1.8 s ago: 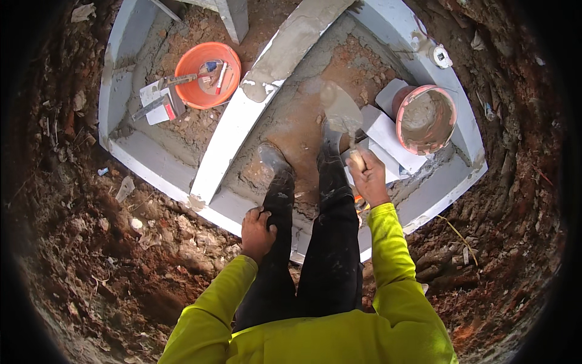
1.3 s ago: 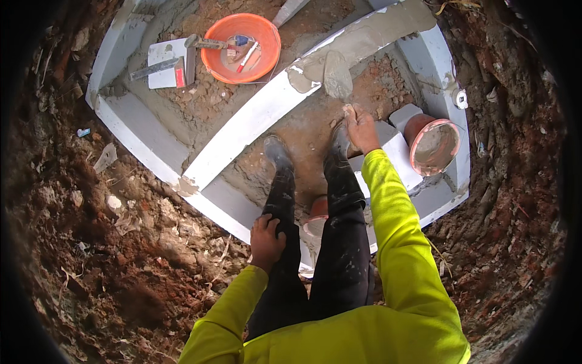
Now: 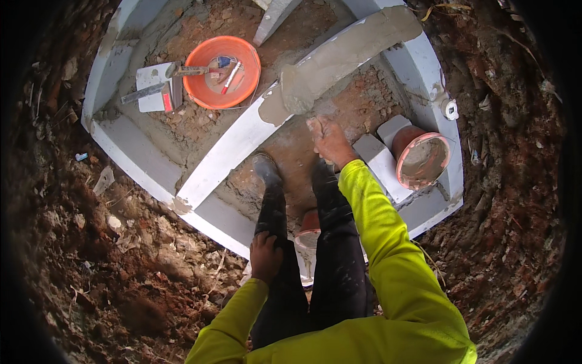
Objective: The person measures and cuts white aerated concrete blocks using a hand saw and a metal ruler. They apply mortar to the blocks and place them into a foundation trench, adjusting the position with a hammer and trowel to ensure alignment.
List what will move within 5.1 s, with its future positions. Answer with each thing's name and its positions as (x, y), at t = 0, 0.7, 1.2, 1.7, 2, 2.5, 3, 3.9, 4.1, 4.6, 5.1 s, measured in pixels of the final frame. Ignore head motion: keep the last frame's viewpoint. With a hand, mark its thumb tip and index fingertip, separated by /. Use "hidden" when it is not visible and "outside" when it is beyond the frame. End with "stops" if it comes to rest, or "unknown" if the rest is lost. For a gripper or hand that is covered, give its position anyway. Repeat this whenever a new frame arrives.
wooden-handled mortar trowel: (299, 96) (375, 167) (414, 178) hidden hidden hidden hidden hidden hidden hidden hidden
left hand: (278, 249)/(274, 237) (267, 247)/(264, 235) (270, 241)/(265, 229) (218, 300)/(197, 288) outside unknown
right hand: (311, 121)/(314, 123) (365, 195)/(370, 191) (408, 199)/(416, 191) (402, 203)/(401, 184) (365, 205)/(350, 165) unknown

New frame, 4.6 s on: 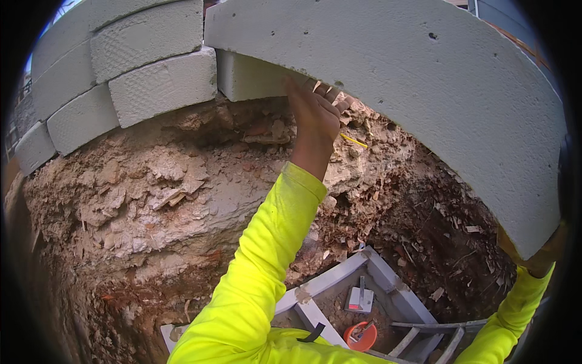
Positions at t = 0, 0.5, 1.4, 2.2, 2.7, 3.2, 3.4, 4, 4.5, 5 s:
long white aerated concrete block: (409, 86) (403, 211) (399, 301) outside outside outside outside outside outside outside
right hand: (506, 204)/(538, 156) outside/(481, 351) outside outside outside outside outside outside outside outside

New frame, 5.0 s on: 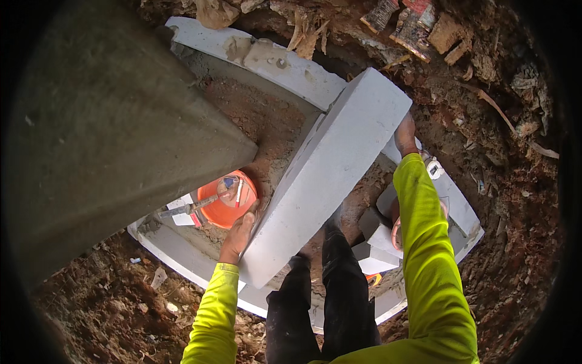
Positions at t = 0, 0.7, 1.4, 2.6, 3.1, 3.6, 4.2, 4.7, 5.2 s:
long white aerated concrete block: (326, 177) (323, 181) (335, 200) (339, 204) (331, 201) (327, 198) (299, 205) (283, 219) (283, 219)
claw hammer: (202, 203) (202, 203) (202, 203) (202, 203) (202, 203) (202, 203) (202, 203) (207, 202) (194, 213)
left hand: (250, 212)/(257, 205) (248, 270)/(242, 254) (241, 269)/(253, 246) (243, 269)/(254, 249) (241, 269)/(253, 248) (230, 270)/(242, 253) (271, 265)/(248, 246) (199, 215)/(194, 201) (181, 234)/(172, 232)
right hand: (399, 102)/(392, 98) (381, 88)/(378, 88) (378, 70)/(378, 71) (379, 63)/(379, 64) (375, 65)/(374, 64) (396, 77)/(389, 72) (352, 195)/(349, 182) (360, 289)/(368, 278) (353, 301)/(359, 293)

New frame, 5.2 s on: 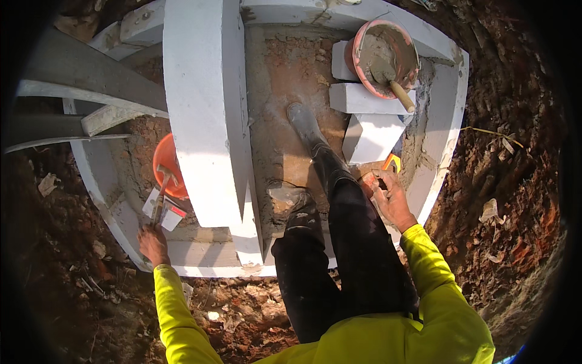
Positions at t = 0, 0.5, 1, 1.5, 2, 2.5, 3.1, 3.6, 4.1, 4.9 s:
long white aerated concrete block: (205, 105) (205, 105) (205, 60) (209, 43) (204, 45) (200, 105) (201, 113) (196, 122) (195, 123) (200, 123)
claw hammer: (161, 197) (238, 245) (260, 61) outside outside (269, 47) (286, 69) (284, 93) (280, 121) (269, 116)
left hand: (159, 225)/(151, 229) (242, 319)/(242, 311) (224, 152)/(176, 117) (226, 151)/(178, 115) (230, 150)/(184, 115) (232, 191)/(214, 217) (238, 186)/(242, 198) stops
right hand: (374, 188)/(375, 175) (233, 290)/(232, 272) (258, 55)/(256, 66) (244, 10)/outside (252, 33)/(265, 16) (283, 86)/(294, 76) (299, 108)/(313, 99) (303, 118)/(318, 112) (307, 134)/(315, 129) (294, 121)/(306, 110)

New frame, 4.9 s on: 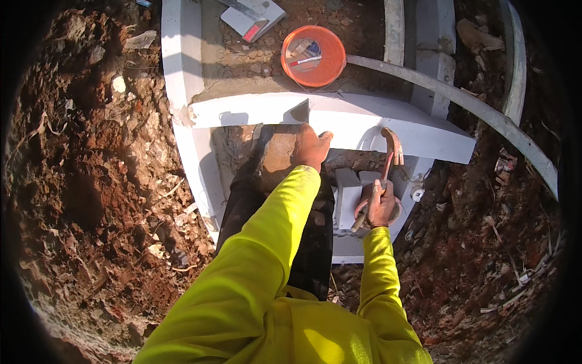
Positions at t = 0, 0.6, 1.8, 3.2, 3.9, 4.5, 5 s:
long white aerated concrete block: (389, 130) (396, 133) (383, 130) (399, 145) stops
claw hammer: (386, 173) (421, 178) (439, 159) stops
left hand: (329, 132)/(310, 130) (326, 130)/(300, 121) (315, 138)/(293, 127) (168, 181)/(168, 172) (150, 170)/(152, 164) (148, 151)/(149, 143) (159, 174)/(161, 170)
right hand: (376, 180)/(378, 184) (403, 180)/(400, 184) (418, 174)/(432, 173) (338, 270)/(351, 262) (304, 271)/(311, 266) (307, 272)/(309, 270) (315, 271)/(325, 266)

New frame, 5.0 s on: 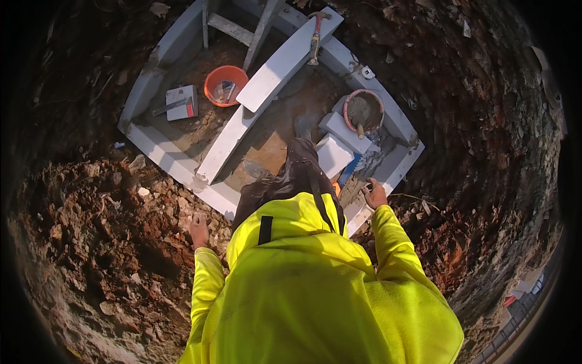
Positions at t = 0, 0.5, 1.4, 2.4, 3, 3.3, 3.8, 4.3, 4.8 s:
white tape measure: (367, 73) (367, 73) (307, 165) (272, 185) (291, 152) (295, 127) (287, 120) (289, 135) (294, 102)
left hand: (202, 217)/(204, 217) (250, 219)/(250, 221) (290, 161)/(292, 159) (247, 189)/(246, 186) (218, 200)/(218, 200) (200, 203)/(201, 203) (196, 202)/(195, 203) (203, 205)/(203, 204) (198, 203)/(199, 206)
right hand: (363, 186)/(367, 176) (369, 90)/(374, 79) (292, 160)/(291, 145) (251, 191)/(248, 176) (274, 157)/(274, 150) (285, 134)/(281, 127) (283, 125)/(277, 120) (278, 143)/(273, 136) (293, 110)/(282, 106)

